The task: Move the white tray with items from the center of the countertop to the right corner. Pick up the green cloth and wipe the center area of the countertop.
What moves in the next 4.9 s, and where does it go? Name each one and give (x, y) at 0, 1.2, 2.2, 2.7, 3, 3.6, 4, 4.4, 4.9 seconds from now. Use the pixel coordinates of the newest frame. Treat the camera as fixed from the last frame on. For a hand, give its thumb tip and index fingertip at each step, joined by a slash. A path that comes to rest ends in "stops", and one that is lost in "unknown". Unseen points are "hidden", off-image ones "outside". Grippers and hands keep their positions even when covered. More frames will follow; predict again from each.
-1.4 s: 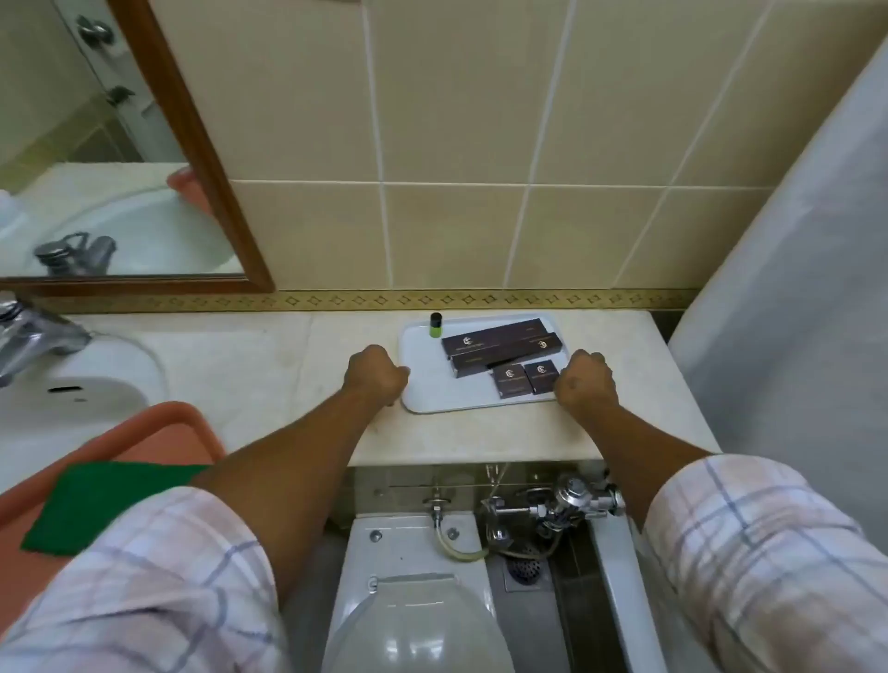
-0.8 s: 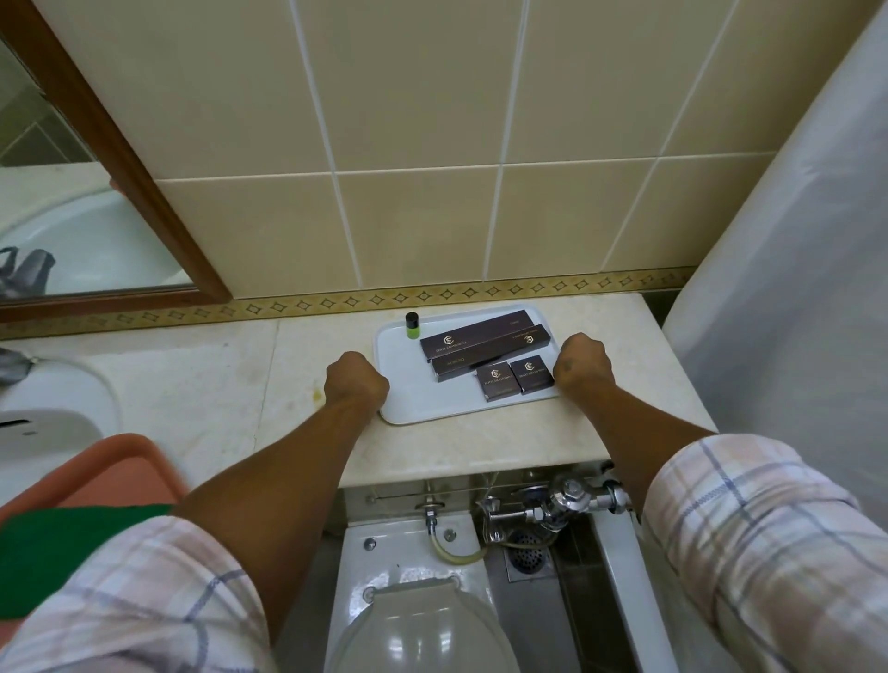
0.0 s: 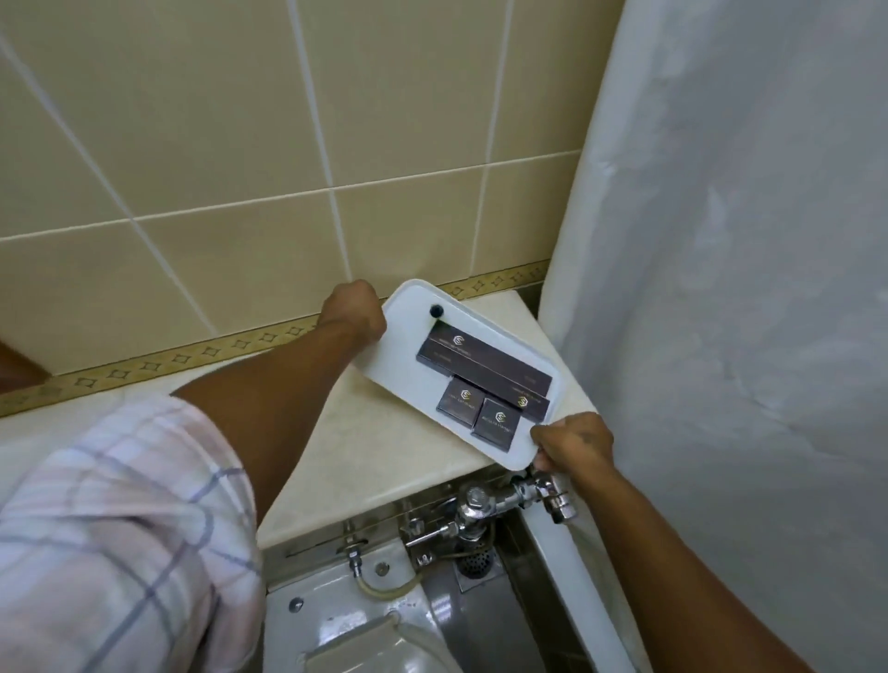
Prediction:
white tray with toiletries: (459, 373) (524, 372) (515, 370) stops
green cloth: outside outside outside outside outside outside (184, 493) (204, 482) (211, 475)
left hand: (369, 319)/(367, 316) (461, 292)/(462, 294) outside outside outside outside (151, 487)/(149, 459) (161, 468)/(162, 445) (131, 489)/(119, 455)
right hand: (531, 436)/(541, 443) (545, 448)/(553, 448) (68, 505)/(132, 434) outside outside outside (208, 491)/(224, 475) (222, 501)/(253, 476) (159, 478)/(176, 432)

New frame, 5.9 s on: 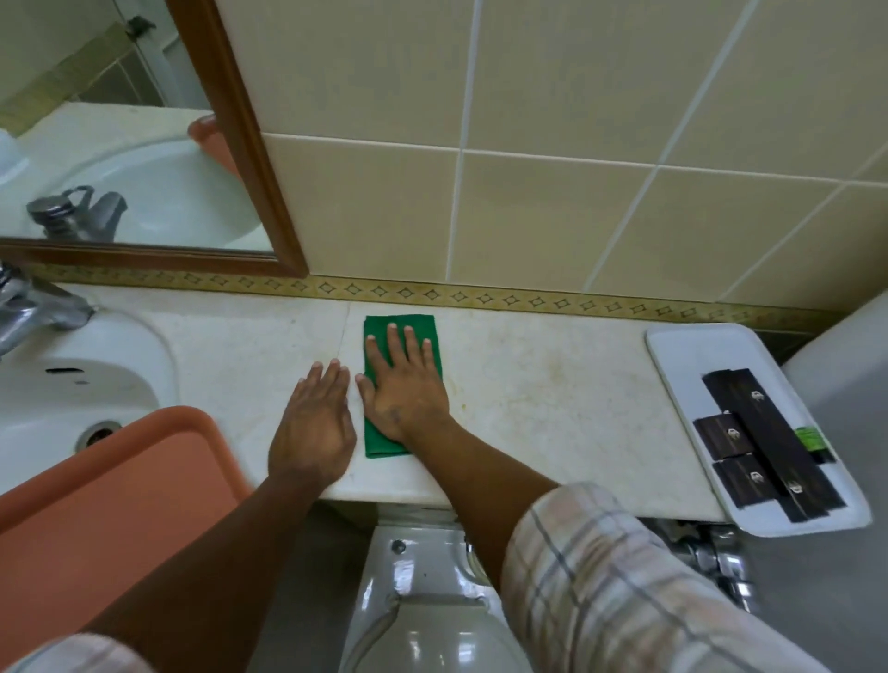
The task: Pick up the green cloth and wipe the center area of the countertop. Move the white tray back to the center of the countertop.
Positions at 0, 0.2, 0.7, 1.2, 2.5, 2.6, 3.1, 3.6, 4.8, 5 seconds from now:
white tray with toiletries: (746, 425) (746, 425) (746, 425) (746, 425) (746, 425) (746, 425) (746, 425) (746, 425) (708, 418) (625, 396)
green cloth: (402, 384) (456, 384) (622, 385) (572, 461) (611, 389) (591, 389) (383, 372) (392, 366) stops
left hand: (347, 400)/(340, 367) (344, 404)/(338, 370) (345, 403)/(341, 368) (346, 403)/(341, 365) (350, 406)/(345, 372) (349, 405)/(343, 368) (347, 403)/(340, 360) (443, 315)/(418, 316) (585, 352)/(591, 343) (500, 375)/(499, 367)
right hand: (359, 373)/(375, 333) (421, 371)/(431, 334) (590, 371)/(598, 338) (532, 446)/(547, 399) (579, 370)/(593, 338) (558, 369)/(572, 336) (344, 362)/(355, 327) (757, 416)/(757, 409) (802, 489)/(807, 503) (733, 433)/(745, 438)

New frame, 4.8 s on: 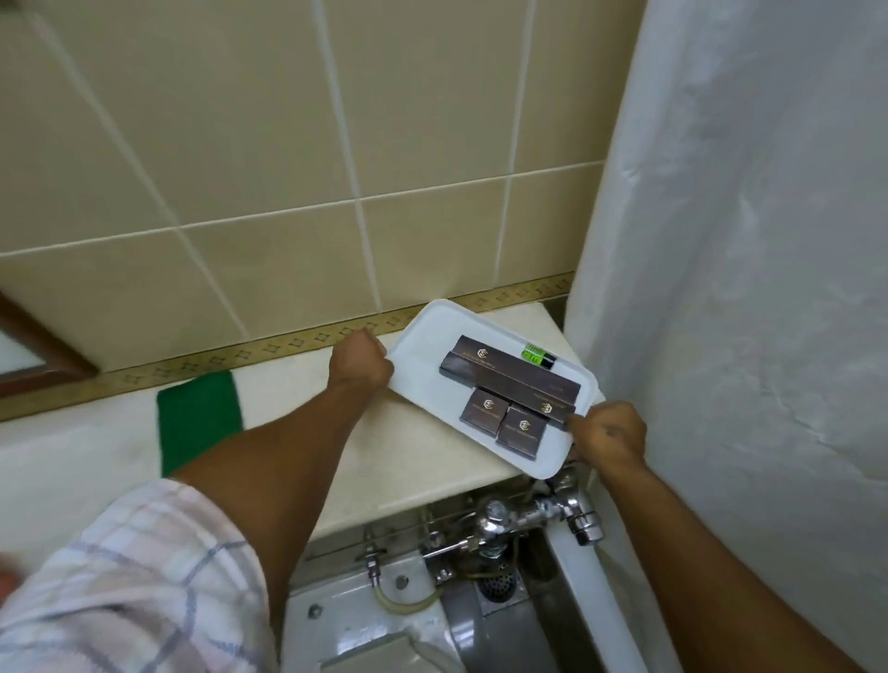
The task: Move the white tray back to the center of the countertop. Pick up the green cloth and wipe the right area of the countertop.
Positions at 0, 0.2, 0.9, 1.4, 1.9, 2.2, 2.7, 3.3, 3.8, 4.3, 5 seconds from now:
white tray with toiletries: (488, 387) (415, 391) (354, 393) stops
green cloth: (201, 426) (201, 426) (201, 426) (199, 443) (180, 448) (220, 415) (510, 369) (486, 381) (489, 375) (484, 365) (548, 378)
left hand: (375, 364)/(383, 354) (296, 410)/(299, 402) (244, 455)/(241, 455) (191, 412)/(160, 416) (176, 407)/(160, 407) (202, 376)/(220, 360) (491, 337)/(488, 321) (211, 443)/(211, 416) (235, 428)/(225, 401) stops
right hand: (567, 420)/(575, 430) (507, 393)/(515, 394) (437, 360)/(442, 358) (391, 368)/(385, 369) (156, 501)/(180, 510) (215, 486)/(219, 495) (514, 422)/(518, 430) (470, 357)/(477, 337) (454, 342)/(455, 320) (442, 342)/(441, 327) (520, 355)/(514, 336)

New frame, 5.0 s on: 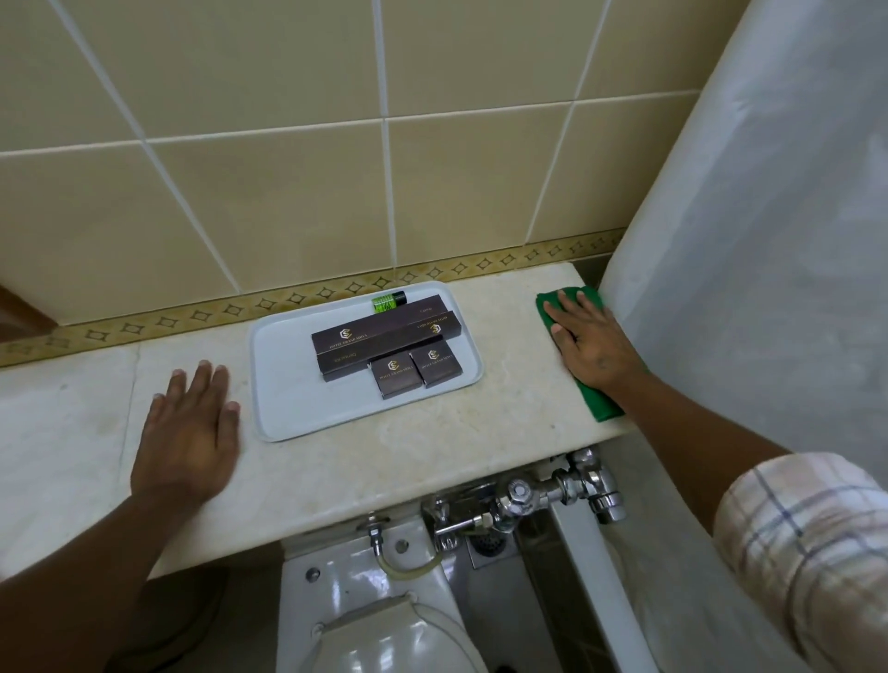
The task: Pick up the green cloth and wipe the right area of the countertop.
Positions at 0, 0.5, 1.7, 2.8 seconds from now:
green cloth: (587, 351) (556, 383) (565, 380) outside
left hand: (233, 401)/(218, 369) (234, 403)/(217, 369) (580, 422)/(558, 428) outside
right hand: (558, 324)/(549, 302) (517, 354)/(509, 325) (549, 333)/(536, 296) outside

